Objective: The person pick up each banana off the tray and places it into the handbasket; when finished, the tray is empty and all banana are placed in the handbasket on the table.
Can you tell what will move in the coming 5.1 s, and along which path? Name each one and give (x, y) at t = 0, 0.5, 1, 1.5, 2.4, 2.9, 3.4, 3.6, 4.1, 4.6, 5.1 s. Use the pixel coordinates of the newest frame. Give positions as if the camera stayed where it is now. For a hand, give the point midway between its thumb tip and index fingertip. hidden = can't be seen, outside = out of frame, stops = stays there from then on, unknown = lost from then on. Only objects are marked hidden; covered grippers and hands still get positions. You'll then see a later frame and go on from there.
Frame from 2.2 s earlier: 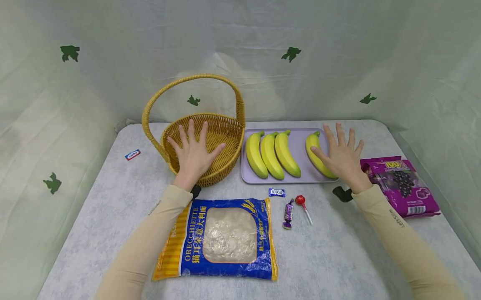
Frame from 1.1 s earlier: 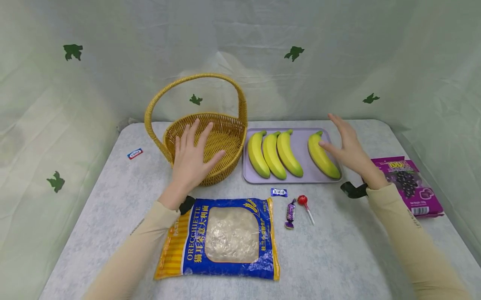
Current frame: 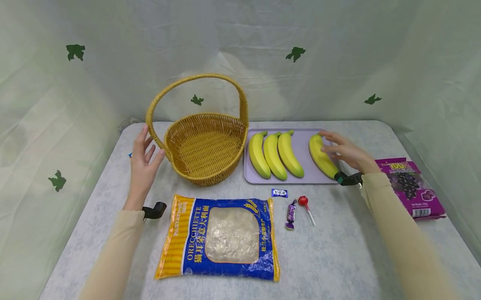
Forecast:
yellow banana: (321, 157) (321, 157) (317, 157) (299, 155) (226, 155) (197, 151) (186, 157) stops
right hand: (313, 141) (308, 148) (306, 147) (289, 144) (213, 146) (184, 140) (175, 148) (175, 154) (178, 157) (188, 143) (229, 136)

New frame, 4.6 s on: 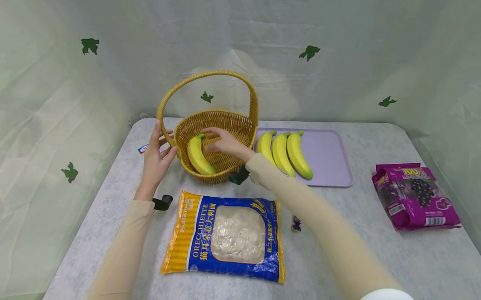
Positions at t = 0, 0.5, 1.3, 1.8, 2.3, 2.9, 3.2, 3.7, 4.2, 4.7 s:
yellow banana: (295, 156) (295, 156) (295, 156) (295, 156) (297, 154) (298, 153) (284, 152) (243, 150) (217, 144) (210, 147)
right hand: (197, 140) (239, 135) (298, 141) (292, 149) (286, 150) (287, 147) (272, 147) (231, 147) (206, 139) (199, 143)

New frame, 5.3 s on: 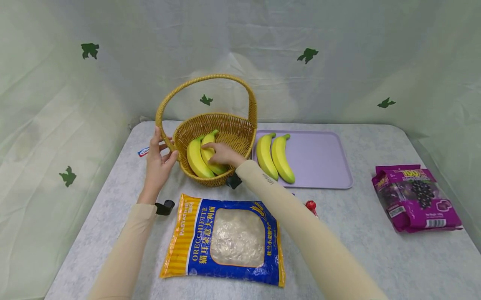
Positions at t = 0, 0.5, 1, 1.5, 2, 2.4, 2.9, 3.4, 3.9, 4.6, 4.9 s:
yellow banana: (280, 158) (280, 158) (280, 158) (280, 158) (280, 158) (280, 158) (281, 158) (283, 159) (273, 155) (235, 151) (227, 145)
right hand: (199, 154) (202, 148) (226, 137) (265, 136) (281, 147) (276, 151) (269, 150) (273, 149) (265, 147) (225, 142) (217, 137)

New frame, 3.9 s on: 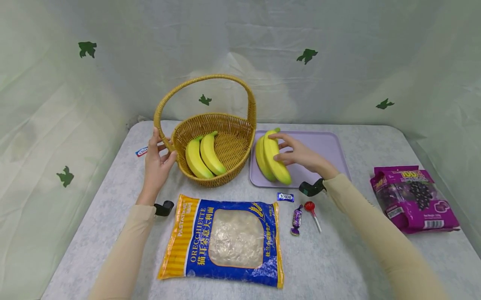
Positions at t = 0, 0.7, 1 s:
yellow banana: (273, 157) (234, 152) (226, 146)
right hand: (264, 147) (224, 142) (215, 137)

